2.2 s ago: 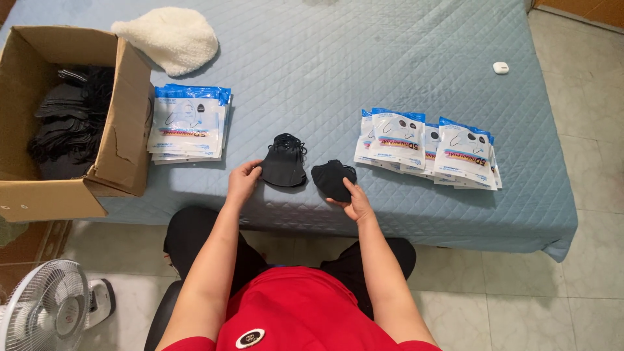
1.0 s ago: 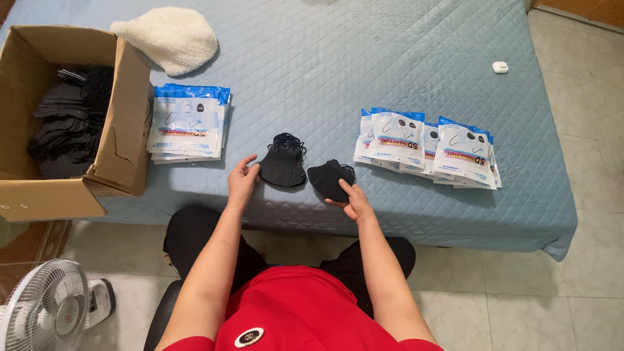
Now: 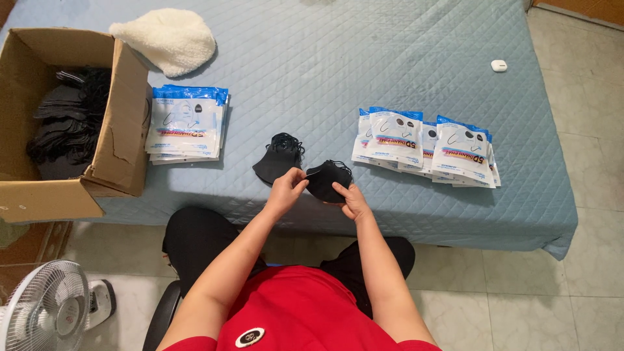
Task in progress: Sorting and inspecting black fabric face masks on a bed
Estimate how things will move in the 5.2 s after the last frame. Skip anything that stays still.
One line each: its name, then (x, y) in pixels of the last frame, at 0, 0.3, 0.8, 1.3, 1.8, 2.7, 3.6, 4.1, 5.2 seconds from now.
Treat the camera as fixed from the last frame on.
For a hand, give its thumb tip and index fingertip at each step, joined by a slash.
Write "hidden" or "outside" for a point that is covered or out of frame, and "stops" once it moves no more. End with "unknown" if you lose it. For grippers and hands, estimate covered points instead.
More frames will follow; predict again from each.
left hand: (307, 182)/(305, 178) (295, 178)/(298, 172) (256, 170)/(256, 160) (257, 172)/(258, 162) (257, 171)/(257, 160) (308, 184)/(308, 177) (257, 169)/(257, 163) (257, 170)/(257, 161) (310, 183)/(306, 173)
right hand: (331, 183)/(330, 176) (334, 179)/(332, 179) (337, 178)/(334, 178) (342, 176)/(337, 177) (336, 180)/(333, 177) (330, 184)/(330, 177) (339, 177)/(334, 177) (339, 179)/(334, 178) (329, 183)/(331, 176)

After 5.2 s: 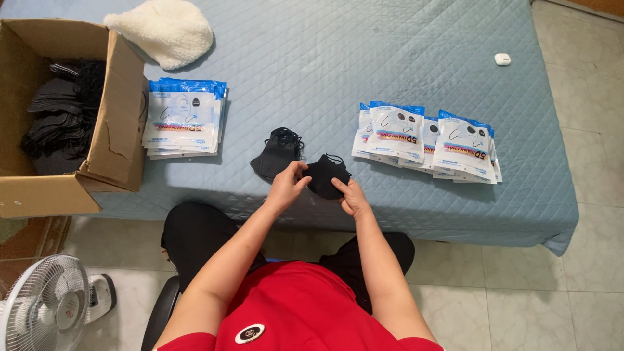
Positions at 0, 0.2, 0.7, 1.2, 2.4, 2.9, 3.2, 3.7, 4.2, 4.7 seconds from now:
left hand: (310, 179)/(306, 168) (306, 178)/(307, 169) (274, 158)/(279, 150) (255, 164)/(257, 154) (305, 179)/(303, 160) (301, 177)/(302, 173) (280, 162)/(281, 156) (258, 165)/(257, 155) (260, 162)/(257, 151) (305, 175)/(303, 162)

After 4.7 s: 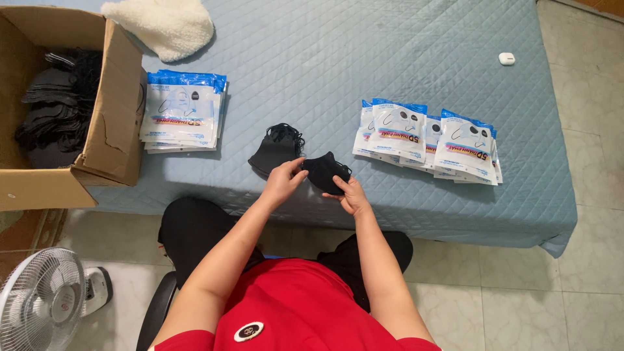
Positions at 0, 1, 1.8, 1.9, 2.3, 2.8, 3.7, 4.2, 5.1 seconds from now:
stack of black face masks: (275, 151) (275, 151) (275, 151) (275, 151) (275, 151) (275, 151) (270, 171) (251, 173) (183, 217)
left hand: (306, 172)/(305, 158) (256, 154)/(256, 144) (297, 168)/(295, 156) (304, 173)/(302, 165) (292, 168)/(293, 165) (258, 161)/(256, 150) (277, 173)/(267, 160) (264, 156)/(264, 160) (260, 198)/(262, 175)
right hand: (333, 176)/(333, 172) (339, 171)/(335, 169) (327, 179)/(331, 172) (326, 180)/(330, 172) (338, 175)/(336, 175) (336, 167)/(343, 157) (285, 173)/(299, 164) (275, 173)/(286, 164) (251, 191)/(251, 187)

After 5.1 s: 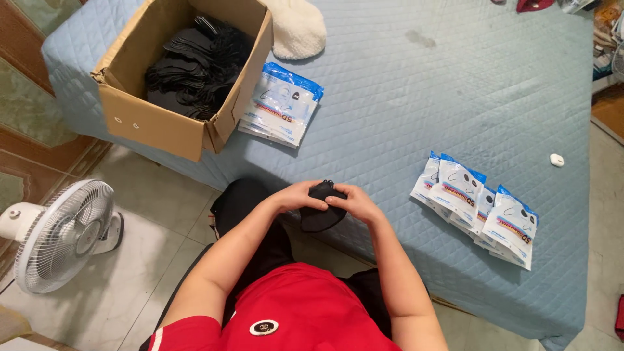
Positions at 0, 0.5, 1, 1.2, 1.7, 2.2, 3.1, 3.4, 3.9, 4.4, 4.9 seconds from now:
stack of black face masks: (321, 208) (308, 181) (300, 181) (306, 176) (324, 194) (350, 212) (347, 212) (357, 213) hidden hidden hidden
blue and white plastic mask pouch: (283, 102) (283, 102) (285, 108) (288, 110) (371, 170) (373, 188) (383, 191) (377, 189) (377, 190) (387, 191) (385, 187)
left hand: (334, 208)/(333, 187) (317, 171)/(311, 162) (315, 170)/(308, 163) (314, 173)/(306, 164) (328, 192)/(323, 172) (348, 208)/(350, 189) (345, 187)/(344, 185) (350, 206)/(352, 188) (341, 189)/(352, 184) (347, 211)/(347, 185) (342, 186)/(349, 183)
right hand: (327, 199)/(327, 195) (293, 140)/(294, 127) (285, 137)/(284, 134) (304, 128)/(306, 127) (364, 185)/(367, 178) (362, 204)/(361, 202) (354, 206)/(356, 208) (356, 209)/(358, 213) (346, 211)/(357, 201) (359, 206)/(363, 206) (353, 212)/(354, 201)

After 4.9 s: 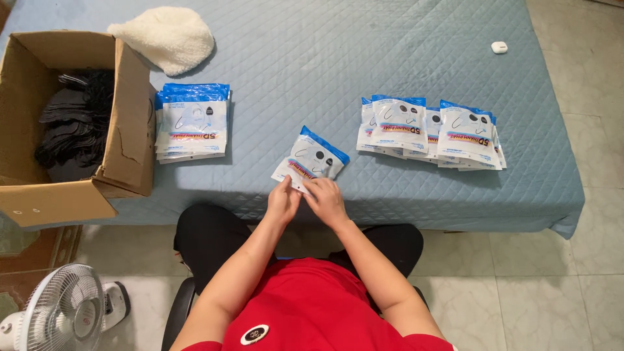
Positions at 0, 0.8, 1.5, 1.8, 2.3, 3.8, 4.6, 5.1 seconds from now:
blue and white plastic mask pouch: (312, 160) (309, 160) (328, 117) (338, 123) stops
left hand: (287, 173)/(295, 167) (290, 174)/(280, 168) (284, 174)/(276, 156) (285, 176)/(276, 157) (287, 174)/(279, 155) (96, 81)/(92, 88) (76, 84)/(58, 81) (62, 112)/(56, 117)
right hand: (305, 194)/(301, 184) (316, 173)/(320, 171) (339, 128)/(345, 134) (352, 143)/(347, 152) (364, 144)/(362, 152) (262, 192)/(267, 161) (258, 193)/(264, 162) (256, 192)/(262, 161)

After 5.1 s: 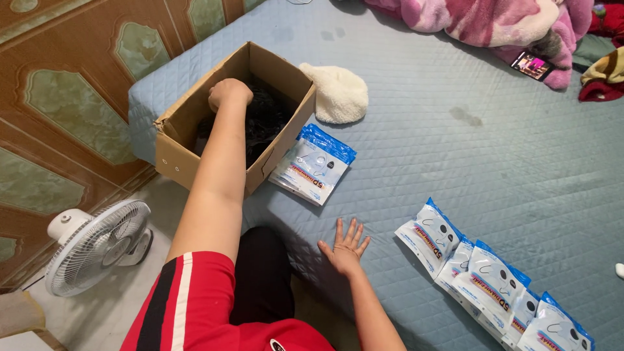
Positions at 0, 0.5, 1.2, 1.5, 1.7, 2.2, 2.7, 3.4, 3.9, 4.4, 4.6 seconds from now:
thick bundle of black face masks: hidden (262, 105) (278, 69) (328, 161) (347, 219) (358, 276) (375, 258) (395, 302) (387, 297) (410, 300) (404, 286)
single black face mask: hidden hidden hidden hidden hidden hidden hidden hidden (384, 289) (357, 239) (357, 239)
left hand: (239, 99)/(231, 98) (250, 100)/(241, 95) (262, 71)/(254, 64) (300, 158)/(292, 145) (323, 217)/(318, 202) (343, 283)/(355, 239) (358, 264)/(367, 246) (382, 310)/(391, 293) (369, 277)/(374, 271) (341, 232)/(345, 226) (341, 232)/(346, 226)
right hand: (318, 242)/(340, 219) (319, 241)/(340, 219) (323, 240)/(344, 218) (353, 237)/(350, 223) (375, 244)/(378, 210) (357, 277)/(367, 258) (387, 283)/(386, 278) (407, 299)/(386, 286) (401, 311)/(387, 289) (426, 310)/(411, 292) (417, 294)/(403, 279)

